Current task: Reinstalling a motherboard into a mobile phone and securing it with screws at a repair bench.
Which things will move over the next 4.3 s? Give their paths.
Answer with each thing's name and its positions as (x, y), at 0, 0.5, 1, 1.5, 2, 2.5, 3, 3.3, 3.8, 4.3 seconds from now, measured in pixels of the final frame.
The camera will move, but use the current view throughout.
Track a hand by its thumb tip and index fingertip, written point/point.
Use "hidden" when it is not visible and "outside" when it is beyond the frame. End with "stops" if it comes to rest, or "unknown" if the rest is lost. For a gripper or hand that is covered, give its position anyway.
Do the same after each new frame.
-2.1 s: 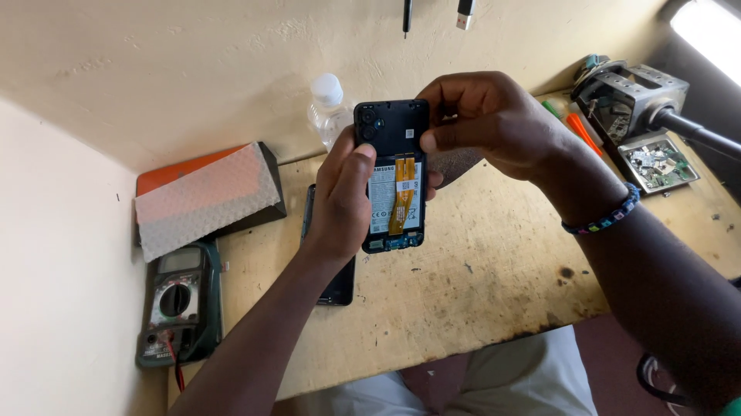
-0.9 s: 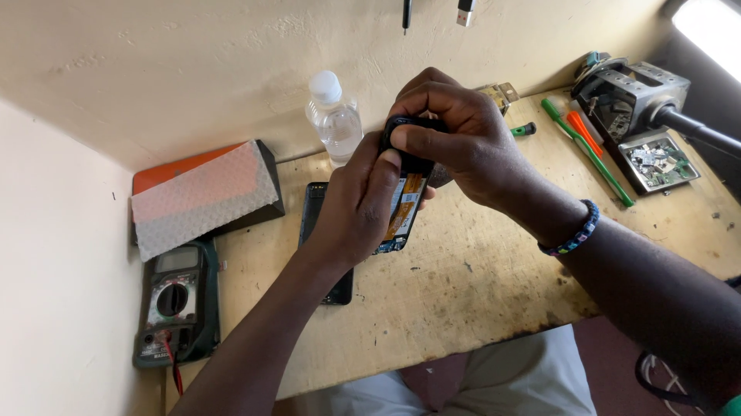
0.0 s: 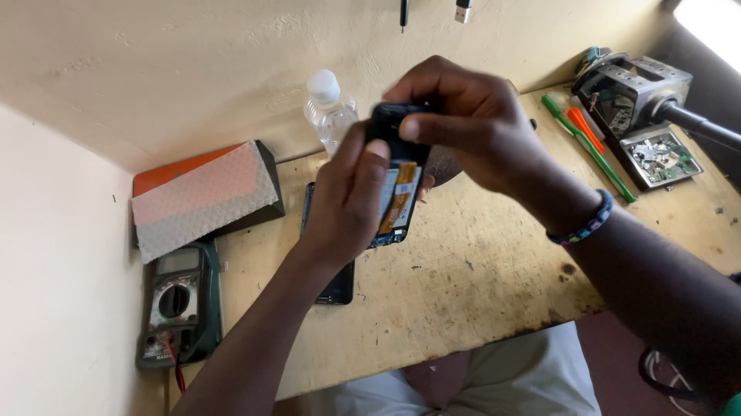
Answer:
opened Samsung phone: (394, 176) (376, 165) stops
black plastic motherboard cover: (399, 131) (372, 110) (370, 113) (373, 114) (368, 111) (368, 111) (366, 114) (368, 114) (373, 116) (374, 114)
left hand: (383, 145)/(403, 136) (348, 130)/(385, 116) (383, 141)/(383, 121) (383, 141)/(385, 119) (349, 149)/(381, 117) (365, 139)/(381, 118) (357, 144)/(380, 117) (362, 142)/(390, 115) (382, 143)/(386, 118) (378, 140)/(387, 115)
right hand: (407, 128)/(393, 108) (419, 126)/(412, 114) (409, 143)/(404, 130) (406, 138)/(409, 130) (405, 132)/(407, 127) (405, 132)/(411, 129) (402, 137)/(409, 133) (416, 121)/(405, 129) (406, 140)/(414, 132) (419, 105)/(409, 120)

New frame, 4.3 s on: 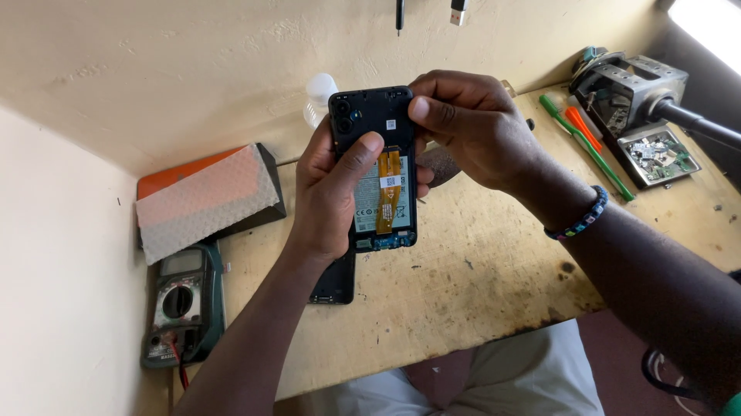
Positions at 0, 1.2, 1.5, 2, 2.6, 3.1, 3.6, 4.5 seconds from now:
opened Samsung phone: (376, 169) (376, 172) (377, 171) (378, 175) (378, 173) (267, 133) (304, 144) (318, 153)
black plastic motherboard cover: (372, 117) (372, 119) (374, 119) (375, 122) (374, 121) (245, 73) (293, 92) (312, 100)
thin metal needle tool: hidden hidden hidden hidden hidden (394, 189) (398, 188) (408, 198)
tangled solder wire: hidden hidden hidden hidden hidden (401, 202) (441, 227) (448, 233)
left hand: (375, 142)/(385, 117) (355, 134)/(393, 119) (308, 120)/(394, 93) (313, 121)/(412, 114) (325, 120)/(412, 114) (171, 86)/(264, 32) (229, 92)/(320, 54) (252, 95)/(343, 63)
right hand: (416, 107)/(407, 122) (418, 125)/(401, 125) (420, 112)/(410, 115) (420, 113)/(410, 114) (415, 116)/(423, 103) (397, 152)/(397, 159) (409, 178)/(375, 178) (414, 196)/(385, 177)

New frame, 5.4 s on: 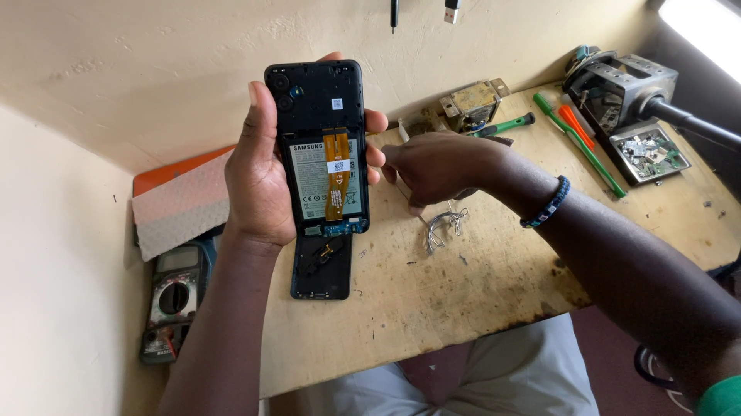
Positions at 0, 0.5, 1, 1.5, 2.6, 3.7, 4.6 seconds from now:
opened Samsung phone: (320, 148) (317, 148) (341, 154) (353, 158) (350, 158) (358, 163) (370, 173)
black plastic motherboard cover: (314, 96) (312, 96) (330, 100) (334, 108) (329, 105) (344, 112) (378, 246)
thin metal needle tool: (411, 202) (410, 204) (437, 74) (419, 93) (405, 117) (420, 84) (427, 68)
left hand: (253, 90)/(345, 65) (250, 89)/(342, 60) (288, 103)/(378, 102) (361, 132)/(368, 114) (360, 134)/(378, 115) (376, 146)/(388, 120) (391, 156)/(403, 132)
right hand: (413, 213)/(390, 182) (412, 205)/(399, 175) (418, 92)/(427, 75) (406, 99)/(402, 91) (408, 99)/(399, 91) (433, 70)/(422, 64) (427, 68)/(421, 72)

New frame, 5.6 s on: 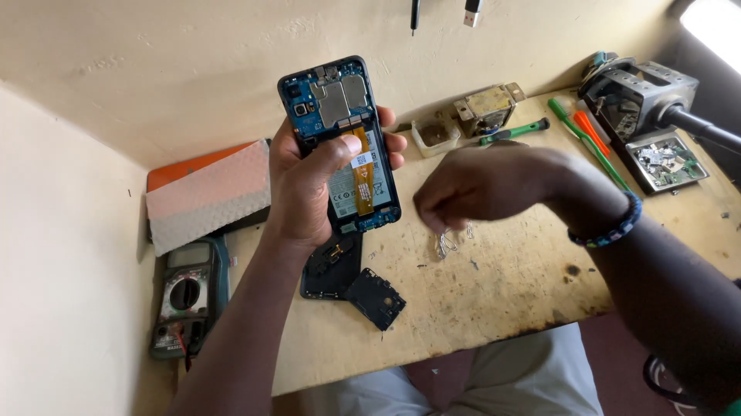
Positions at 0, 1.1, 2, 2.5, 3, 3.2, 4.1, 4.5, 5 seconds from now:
opened Samsung phone: (340, 146) (341, 146) (361, 158) (362, 156) (360, 158) (364, 159) stops
thin metal needle tool: hidden (440, 181) (418, 119) (442, 83) (463, 88) (455, 96) (442, 122) (440, 126) (433, 133)
left hand: (356, 144)/(368, 102) (361, 140)/(368, 102) (383, 150)/(389, 116) (383, 147)/(387, 111) (382, 147)/(387, 109) (386, 146)/(389, 113) (391, 151)/(391, 118) stops
right hand: (435, 216)/(450, 236) (436, 182)/(437, 192) (417, 120)/(391, 122) (432, 94)/(410, 82) (424, 116)/(430, 103) (421, 109)/(431, 104) (419, 117)/(427, 119) (413, 117)/(425, 121) (424, 113)/(422, 130)

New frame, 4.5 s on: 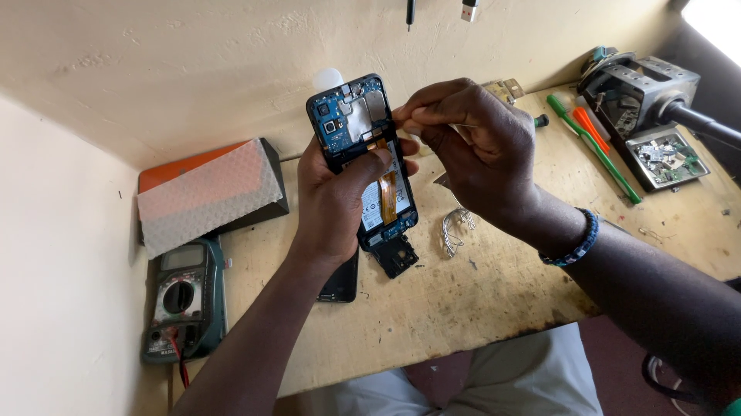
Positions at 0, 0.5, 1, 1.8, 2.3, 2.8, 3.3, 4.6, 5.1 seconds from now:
opened Samsung phone: (364, 162) (363, 162) (360, 160) (359, 157) (332, 142) (350, 176) (351, 184) (371, 165) (387, 169)
black plastic motherboard cover: (393, 254) (393, 254) (393, 254) (393, 254) (393, 254) (393, 254) (402, 243) (415, 94) (378, 120)
thin metal needle tool: (438, 124) (430, 131) (429, 130) (431, 120) (416, 136) hidden hidden hidden hidden
left hand: (389, 148)/(391, 119) (391, 150)/(389, 117) (387, 147)/(389, 118) (374, 128)/(384, 113) (329, 110)/(347, 102) (347, 142)/(395, 168) (351, 150)/(381, 170) (400, 160)/(392, 128) (412, 157)/(393, 115)
right hand: (410, 115)/(423, 119) (422, 111)/(419, 129) (420, 112)/(420, 126) (416, 111)/(420, 121) (442, 120)/(417, 128) (407, 159)/(400, 166) (391, 258)/(401, 227) (439, 95)/(443, 61) (405, 115)/(406, 93)

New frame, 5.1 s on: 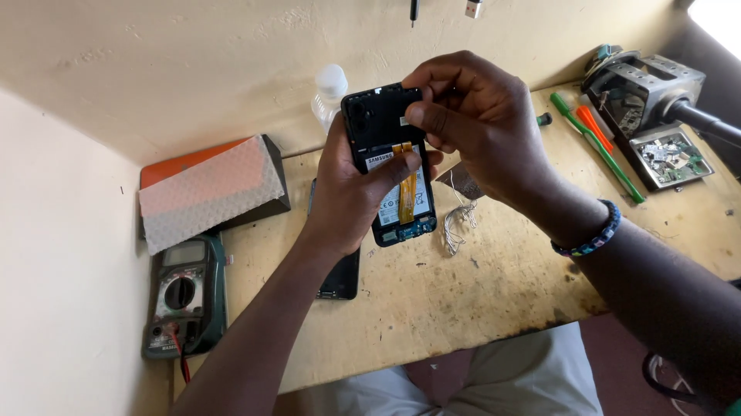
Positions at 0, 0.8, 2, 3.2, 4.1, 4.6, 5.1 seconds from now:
opened Samsung phone: (390, 166) (388, 169) (380, 165) (386, 172) (381, 174) (296, 141) (292, 140)
black plastic motherboard cover: (382, 116) (385, 119) (377, 112) (385, 124) (371, 125) (265, 95) (264, 96)
left hand: (415, 155)/(396, 112) (381, 131)/(398, 102) (375, 145)/(394, 108) (354, 120)/(396, 115) (387, 134)/(393, 101) (279, 101)/(289, 34) (276, 95)/(284, 37)
right hand: (408, 112)/(409, 90) (410, 118)/(415, 110) (408, 128)/(399, 113) (420, 108)/(422, 119) (416, 131)/(409, 115) (404, 173)/(406, 190) (429, 177)/(394, 195)

